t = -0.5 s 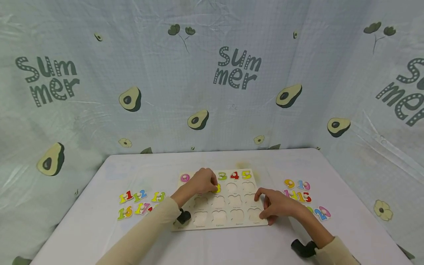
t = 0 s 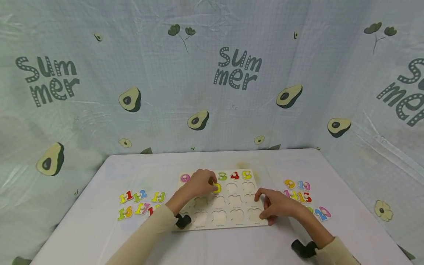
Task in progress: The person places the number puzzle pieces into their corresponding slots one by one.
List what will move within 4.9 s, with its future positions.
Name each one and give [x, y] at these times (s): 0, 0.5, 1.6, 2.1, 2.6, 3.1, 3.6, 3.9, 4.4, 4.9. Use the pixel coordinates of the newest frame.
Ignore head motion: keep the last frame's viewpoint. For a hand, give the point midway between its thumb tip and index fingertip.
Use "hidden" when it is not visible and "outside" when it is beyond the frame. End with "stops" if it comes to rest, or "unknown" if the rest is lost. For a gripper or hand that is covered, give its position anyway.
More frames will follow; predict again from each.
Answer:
left hand: [214, 186] [192, 174] [177, 198] stops
right hand: [254, 210] [254, 210] [254, 210] [254, 210] [257, 202] [284, 177] [289, 182] stops

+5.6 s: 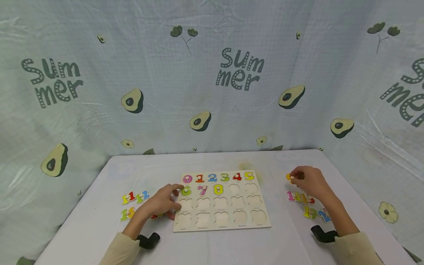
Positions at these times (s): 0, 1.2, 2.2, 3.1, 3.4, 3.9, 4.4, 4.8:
orange number 9 puzzle piece: [291, 177] [272, 177] [255, 180] [242, 183] [236, 187] stops
right hand: [288, 179] [268, 179] [252, 181] [240, 183] [234, 187] stops

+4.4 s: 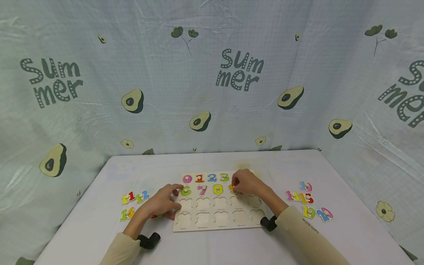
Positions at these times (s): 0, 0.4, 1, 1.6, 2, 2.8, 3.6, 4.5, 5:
right hand: [231, 188] [231, 189] [230, 190] [240, 179] [263, 172] [296, 179] [301, 183] stops

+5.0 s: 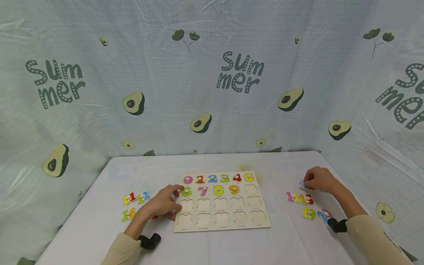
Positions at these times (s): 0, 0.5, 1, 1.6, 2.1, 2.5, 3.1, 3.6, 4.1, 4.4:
blue and pink number 10 puzzle piece: [305, 185] [299, 181] [288, 178] [269, 179] [260, 185] [255, 188] [252, 189] stops
right hand: [302, 184] [294, 180] [282, 178] [264, 180] [255, 184] [251, 186] [248, 188] [247, 188] [247, 189] [245, 191]

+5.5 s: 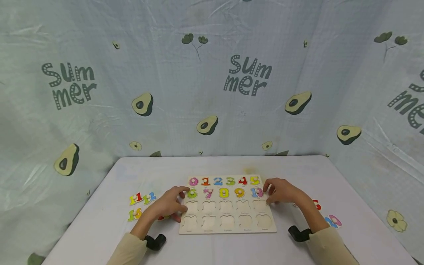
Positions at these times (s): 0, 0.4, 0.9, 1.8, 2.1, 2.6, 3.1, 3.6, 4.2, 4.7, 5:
yellow and red number 11 puzzle piece: [136, 199] [136, 199] [136, 199] [136, 199] [135, 198] [135, 199] [135, 195] [148, 188] [164, 188] [183, 196] [190, 200]
left hand: [186, 200] [186, 200] [174, 185] [131, 194] [133, 197] [133, 198] [132, 195] [146, 189] [163, 188] [182, 197] [187, 201]

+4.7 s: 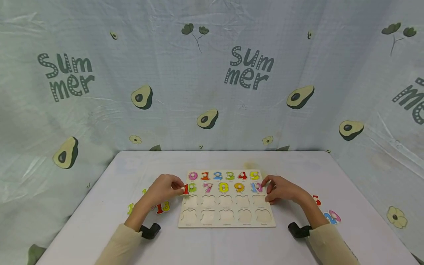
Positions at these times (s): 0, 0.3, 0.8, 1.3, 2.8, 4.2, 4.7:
yellow and red number 11 puzzle piece: [183, 189] [189, 194] [191, 199] stops
left hand: [181, 191] [187, 195] [190, 199] [189, 201] [187, 194] [148, 190] [147, 191]

